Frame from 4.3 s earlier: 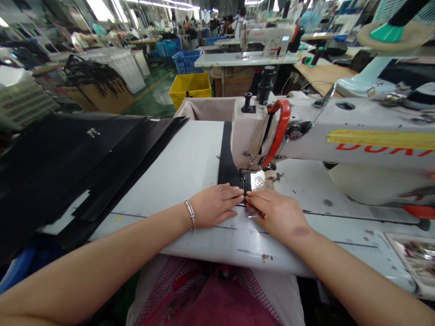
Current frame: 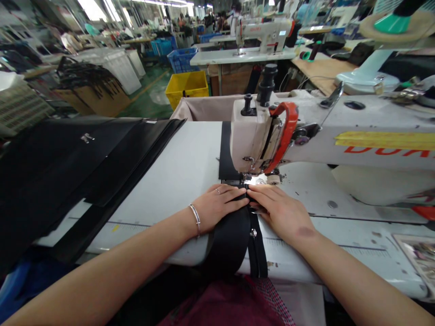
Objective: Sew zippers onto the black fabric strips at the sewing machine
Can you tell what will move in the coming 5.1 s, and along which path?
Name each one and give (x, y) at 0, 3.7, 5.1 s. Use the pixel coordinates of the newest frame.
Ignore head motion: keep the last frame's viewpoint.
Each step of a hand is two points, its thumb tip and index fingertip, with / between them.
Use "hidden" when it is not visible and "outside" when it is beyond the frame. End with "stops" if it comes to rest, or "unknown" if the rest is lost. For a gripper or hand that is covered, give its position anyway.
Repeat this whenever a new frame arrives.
black fabric strip: (230, 243) (227, 252) (232, 234)
black zipper with metal sliders: (257, 244) (253, 253) (253, 239)
metal thread snips: (254, 208) outside outside
right hand: (257, 205)/(248, 193) (263, 324)/(244, 307) (274, 312)/(251, 288)

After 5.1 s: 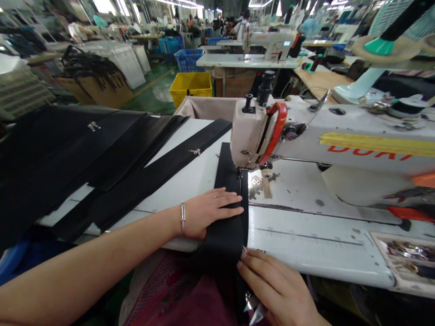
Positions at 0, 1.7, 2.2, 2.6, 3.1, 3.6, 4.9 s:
black fabric strip: (226, 222) hidden (220, 235) (222, 230) (224, 222) (228, 213) (228, 164)
black zipper with metal sliders: (245, 226) (242, 229) (242, 229) (241, 227) (244, 215) (245, 210) (244, 184)
metal thread snips: (254, 310) hidden hidden hidden (248, 281) (250, 283) (247, 215)
right hand: (258, 287)/(240, 268) (253, 216)/(245, 206) (249, 206)/(253, 209) (252, 173)/(257, 170) (255, 265)/(236, 247) (256, 264)/(240, 255) (250, 211)/(242, 204)

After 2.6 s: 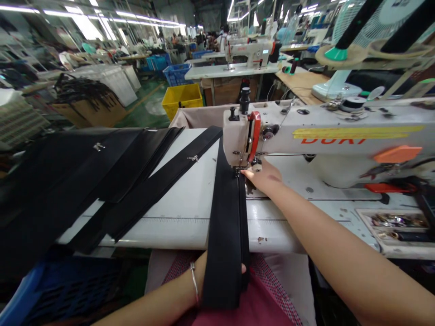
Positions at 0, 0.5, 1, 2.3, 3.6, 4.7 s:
black fabric strip with zipper attached: (167, 177) (167, 177) (167, 177) (167, 177) (176, 162) (265, 217)
black fabric strip: (225, 221) (225, 212) (227, 204) (223, 164) (220, 152) (220, 152)
black zipper with metal sliders: (243, 222) (244, 209) (244, 204) (241, 181) hidden hidden
metal thread snips: hidden (254, 265) (255, 266) (247, 209) (242, 185) (268, 254)
right hand: (247, 171)/(251, 168) (258, 251)/(240, 238) (258, 249)/(244, 243) (249, 205)/(241, 200) (244, 187)/(239, 178) (261, 240)/(253, 225)

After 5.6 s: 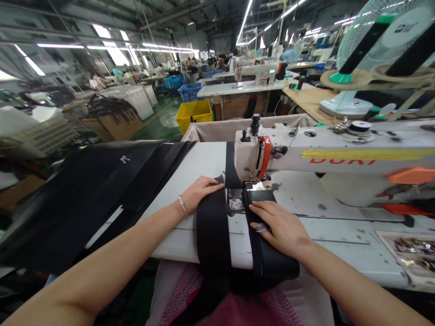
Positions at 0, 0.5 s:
black fabric strip with zipper attached: (273, 254) (273, 242)
black fabric strip: (213, 240) (238, 241)
left hand: (213, 196)/(223, 187) (235, 229)/(252, 210)

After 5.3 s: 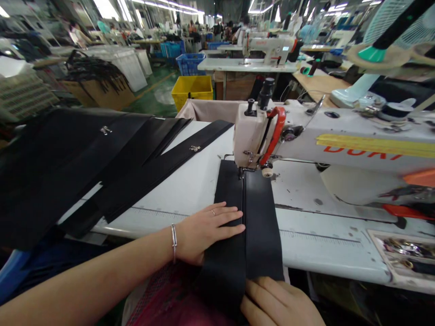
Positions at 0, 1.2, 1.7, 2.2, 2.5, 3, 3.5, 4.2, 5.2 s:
black fabric strip with zipper attached: hidden (262, 207) (262, 199) (263, 231) (263, 233) (264, 225) (262, 197) (261, 191) (256, 178)
black fabric strip: (228, 235) (229, 214) (229, 210) (196, 184) (231, 206) (229, 212) (229, 202) (230, 183) (229, 165)
metal thread snips: hidden (256, 283) (255, 277) hidden hidden hidden (258, 272) (257, 272) (253, 215)
left hand: (213, 263)/(245, 228) (221, 229)/(246, 204) (225, 221)/(245, 197) (214, 188)/(221, 181) (226, 223)/(245, 211) (223, 228)/(250, 214) (225, 225)/(246, 202) (216, 228)/(246, 204) (234, 211)/(241, 196)

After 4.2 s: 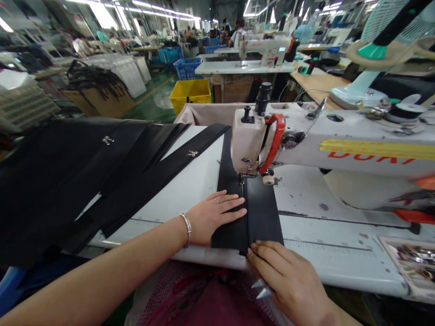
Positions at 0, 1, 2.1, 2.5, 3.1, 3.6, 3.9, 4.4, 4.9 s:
black fabric strip with zipper attached: (262, 204) (257, 187) (231, 166) (231, 166) (231, 166) (231, 166) (231, 166) (231, 166) hidden
black fabric strip: (165, 173) (165, 173) (165, 173) (165, 173) (207, 223) (253, 253) (272, 237) (263, 246) (268, 253)
black zipper with metal sliders: (170, 177) (170, 177) (170, 177) (170, 177) (222, 220) (235, 235) (254, 231) (248, 236) (246, 242)
black fabric strip: (230, 190) (228, 171) (225, 156) stops
black fabric strip: hidden hidden hidden hidden hidden (148, 156) (149, 161) (184, 232) (210, 235)
metal thread snips: (262, 289) (255, 224) (249, 199) (249, 199) (256, 230) (263, 266) (269, 296) (259, 232) (258, 223)
left hand: (217, 239)/(247, 213) (235, 221)/(242, 203) (215, 201)/(223, 185) (216, 202)/(223, 188) (209, 200)/(210, 187) (161, 169)/(158, 163) (150, 170)/(146, 168) (173, 263)/(200, 259) (213, 189)/(227, 181)
right hand: (265, 268)/(247, 254) (255, 217)/(246, 203) (252, 197)/(246, 184) (251, 197)/(245, 184) (240, 207)/(234, 199) (251, 234)/(254, 209) (268, 282)/(249, 262) (256, 225)/(255, 206) (253, 217)/(247, 200)

